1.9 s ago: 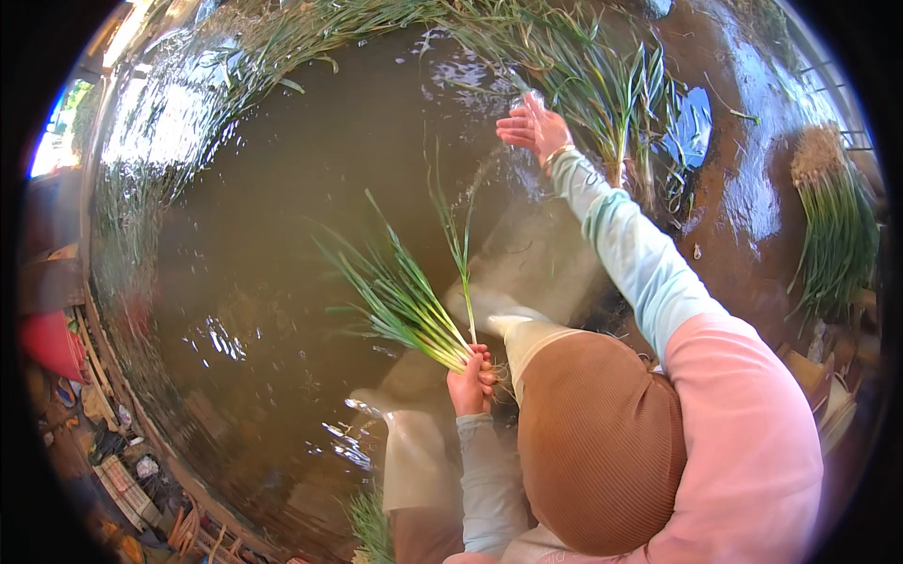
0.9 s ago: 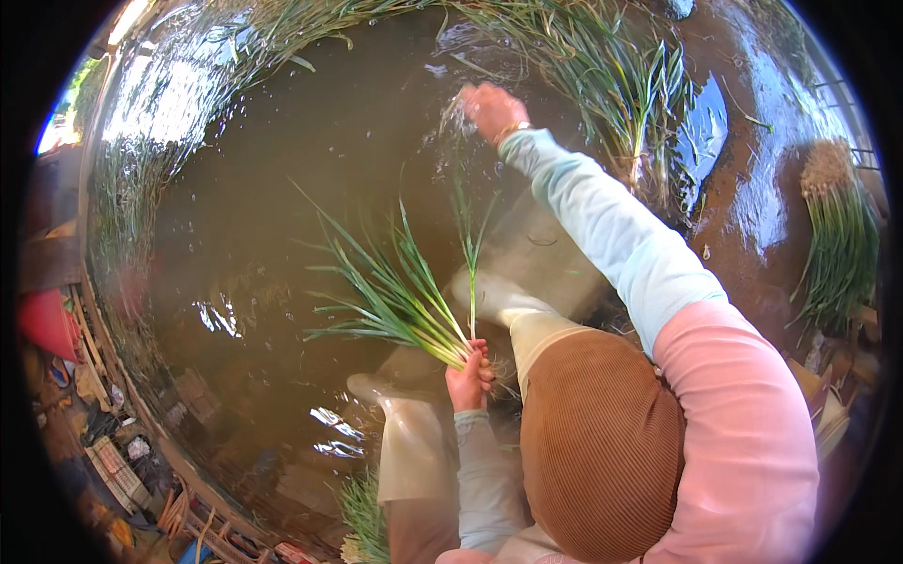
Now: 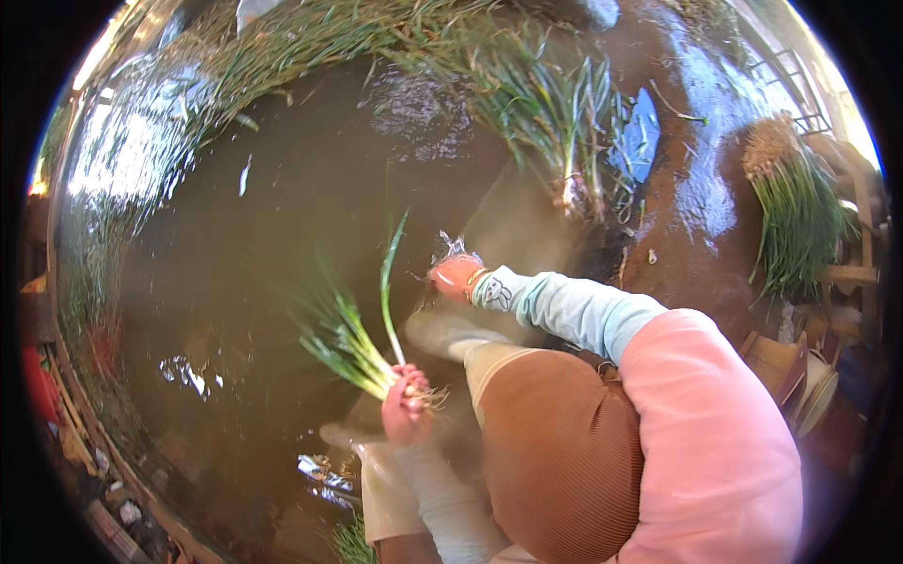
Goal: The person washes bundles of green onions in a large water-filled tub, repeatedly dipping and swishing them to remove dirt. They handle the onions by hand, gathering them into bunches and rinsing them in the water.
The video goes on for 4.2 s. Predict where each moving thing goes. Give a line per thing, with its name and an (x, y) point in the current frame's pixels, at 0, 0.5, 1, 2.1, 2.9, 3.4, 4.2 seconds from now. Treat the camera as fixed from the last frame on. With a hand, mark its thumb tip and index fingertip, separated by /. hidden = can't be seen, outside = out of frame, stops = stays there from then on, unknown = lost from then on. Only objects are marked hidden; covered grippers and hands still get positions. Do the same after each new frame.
bunch of green onions: (356, 358) (306, 354) (341, 331) (352, 334) (355, 339) (375, 364) (380, 373)
single green onion: hidden (565, 137) (392, 222) (374, 262) (384, 276) (407, 305) (431, 319)
left hand: (404, 379)/(398, 363) (348, 384)/(343, 349) (399, 358)/(404, 336) (398, 349)/(408, 345) (413, 364)/(410, 357) (440, 403)/(435, 395) (442, 415)/(436, 409)
right hand: (440, 294)/(443, 288) (558, 158)/(572, 155) (393, 279)/(398, 290) (393, 302)/(405, 304) (495, 251)/(501, 248) (400, 214)/(396, 218) (442, 167)/(441, 168)

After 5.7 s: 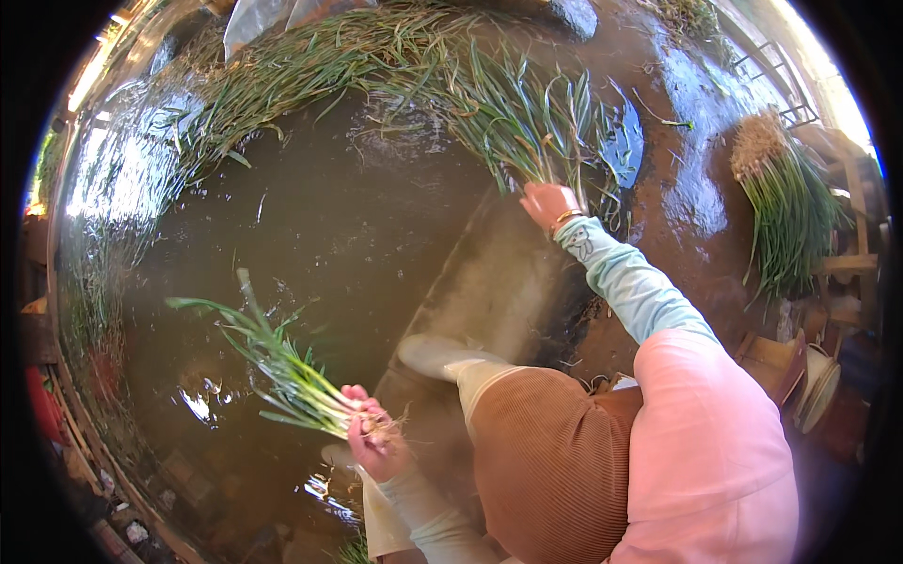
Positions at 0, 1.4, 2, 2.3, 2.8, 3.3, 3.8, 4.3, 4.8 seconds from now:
bunch of green onions: (302, 391) (349, 386) (348, 399) (358, 400) (365, 409) (359, 414) (334, 421) (309, 376) (330, 370)
single green onion: (539, 169) (386, 304) (389, 322) (424, 319) (433, 333) (418, 337) (356, 349) (301, 306) (324, 306)
single green onion: hidden hidden hidden hidden hidden hidden hidden (539, 144) (500, 130)
left hand: (357, 418)/(348, 390) (399, 423)/(398, 406) (394, 446)/(392, 429) (412, 444)/(414, 431) (420, 450)/(420, 440) (411, 457)/(411, 447) (366, 478)/(365, 455) (371, 384)/(372, 365) (386, 382)/(385, 369)
right hand: (526, 197)/(533, 196) (446, 130)/(448, 102) (436, 225)/(434, 221) (444, 187)/(448, 191) (459, 143)/(465, 153) (420, 183)/(425, 183) (424, 257)/(410, 252) (534, 142)/(536, 143) (496, 157)/(500, 159)

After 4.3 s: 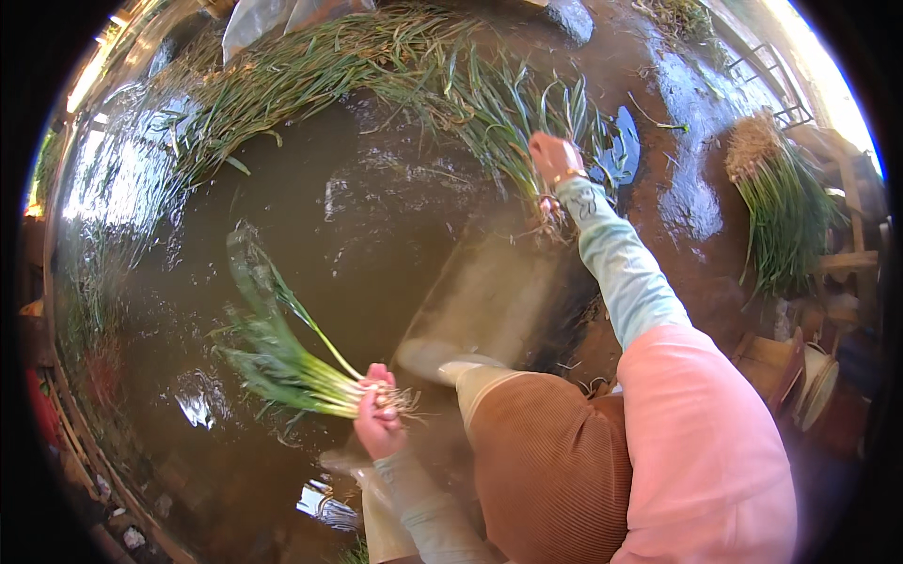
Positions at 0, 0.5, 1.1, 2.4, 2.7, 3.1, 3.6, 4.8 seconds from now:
bunch of green onions: (308, 381) (328, 375) (357, 372) (360, 384) (357, 404) (356, 411) (363, 420) (361, 431)
single green onion: (299, 310) (322, 310) (347, 320) (363, 320) hidden hidden hidden hidden
single green onion: (536, 148) (497, 134) (397, 296) (390, 305) (376, 320) (370, 324) (387, 340) (393, 371)
left hand: (369, 388)/(370, 369) (385, 387)/(383, 374) (418, 390)/(417, 370) (421, 399)/(425, 387) (402, 430)/(403, 421) (400, 451)/(403, 437) (411, 458)/(414, 448) (420, 464)/(418, 453)
right hand: (531, 146)/(533, 147) (494, 161)/(498, 163) (404, 337)/(412, 339) (409, 339)/(408, 331) (417, 235)/(418, 225) (361, 257)/(366, 268) (400, 194)/(398, 192) (456, 258)/(452, 250)

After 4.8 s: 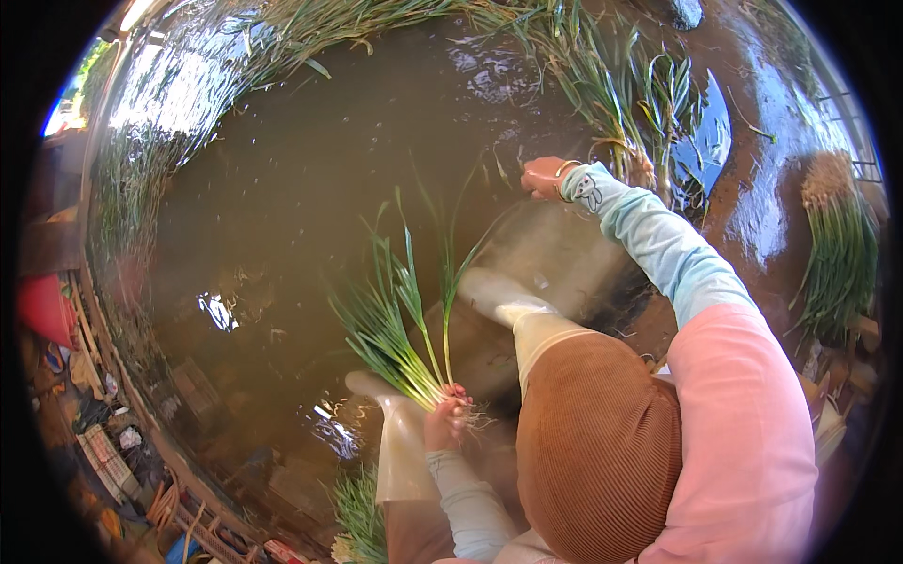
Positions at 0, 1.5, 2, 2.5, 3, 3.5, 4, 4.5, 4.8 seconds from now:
bunch of green onions: (399, 355) (422, 342) (335, 304) (358, 284) (413, 276) (407, 283) (412, 290) (427, 310) (426, 315)
single green onion: (447, 299) (458, 267) hidden hidden hidden hidden hidden hidden hidden
single green onion: hidden hidden (637, 111) (656, 14) (453, 222) (471, 235) (467, 237) (491, 260) (495, 271)
left hand: (453, 401)/(453, 389) (472, 376)/(472, 358) (389, 343)/(387, 320) (397, 329)/(402, 313) (468, 304)/(478, 303) (472, 307)/(473, 297) (475, 318)/(478, 305) (491, 343)/(490, 338) (493, 349)/(493, 340)
right hand: (537, 198)/(533, 189) (644, 48)/(637, 53) (628, 135)/(631, 129) (671, 49)/(680, 51) (470, 278)/(471, 267) (503, 301)/(501, 299) (474, 248)/(476, 252) (449, 141)/(443, 135) (455, 202)/(453, 198)

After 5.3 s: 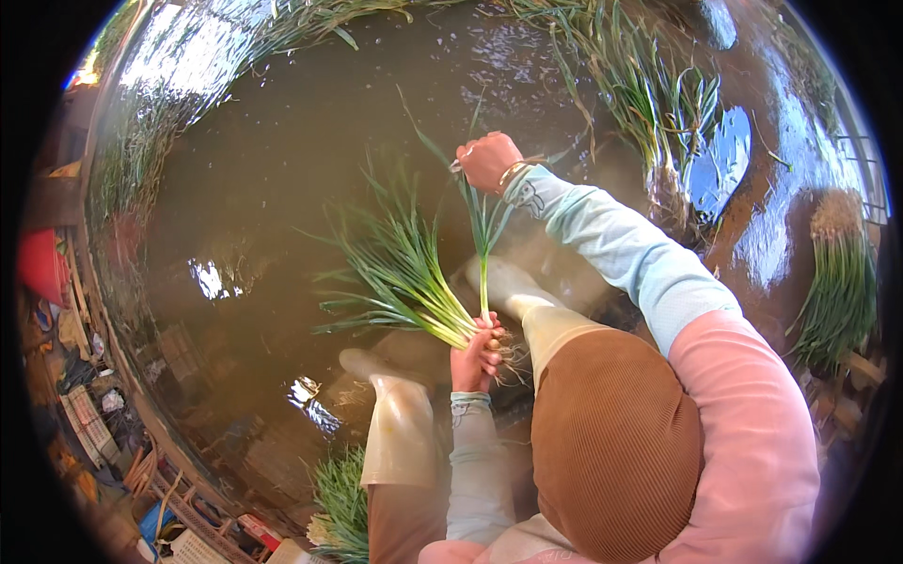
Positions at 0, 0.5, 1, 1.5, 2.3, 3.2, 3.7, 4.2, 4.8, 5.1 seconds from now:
bunch of green onions: (420, 293) (422, 320) (410, 332) (398, 331) (390, 338) (390, 331) (287, 288) (367, 268) (367, 261) (399, 250)
single green onion: (484, 247) (492, 280) (477, 296) (461, 302) (449, 309) (453, 301) hidden hidden hidden hidden
single green onion: hidden hidden hidden hidden hidden hidden hidden hidden (653, 117) (538, 139)
left hand: (488, 330)/(488, 317) (491, 362)/(487, 356) (480, 380)/(476, 369) (462, 382)/(456, 376) (457, 387)/(449, 380) (455, 382)/(459, 371) (356, 319)/(356, 291) (424, 276)/(432, 281) (412, 295)/(421, 291) (458, 285)/(467, 258)
right hand: (473, 165)/(475, 163) (475, 102)/(477, 104) (486, 53)/(488, 51) (519, 181)/(509, 179) (533, 112)/(535, 115) (549, 130)/(555, 135) (558, 26)/outside (580, 248)/(576, 251) (654, 130)/(662, 138) (535, 183)/(535, 201)

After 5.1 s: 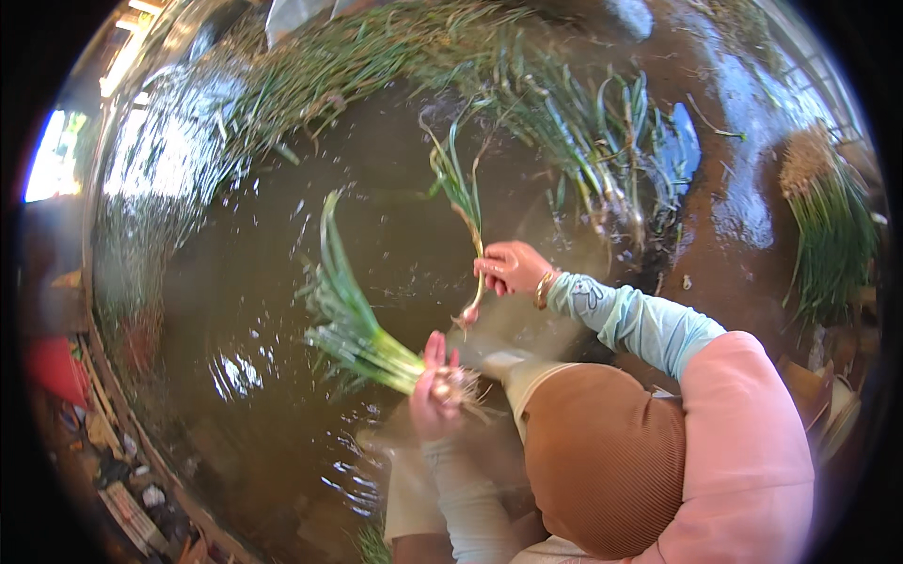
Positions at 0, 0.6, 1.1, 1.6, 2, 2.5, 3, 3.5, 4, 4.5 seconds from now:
bunch of green onions: (374, 350) (405, 340) (404, 351) (400, 358) (398, 344) (394, 371) (391, 374) (395, 390) (395, 396) (375, 406)
single green onion: (471, 219) (458, 277) (459, 286) (454, 288) (451, 272) (449, 303) (447, 300) (450, 325) (452, 340) (434, 360)
left hand: (429, 370)/(436, 342) (471, 356)/(477, 348) (466, 365)/(473, 352) (460, 373)/(470, 358) (458, 354)/(465, 337) (461, 387)/(468, 374) (458, 384)/(464, 370) (456, 410)/(464, 400) (453, 420)/(461, 414) (433, 441)/(438, 439)
right hand: (477, 262)/(483, 277) (469, 309)/(479, 301) (510, 136)/(512, 156) (462, 257)/(461, 268) (458, 235)/(455, 246) (484, 110)/(470, 117) (427, 260)/(423, 252) (426, 182)/(442, 191) (432, 190)/(429, 192) (449, 243)/(449, 251)

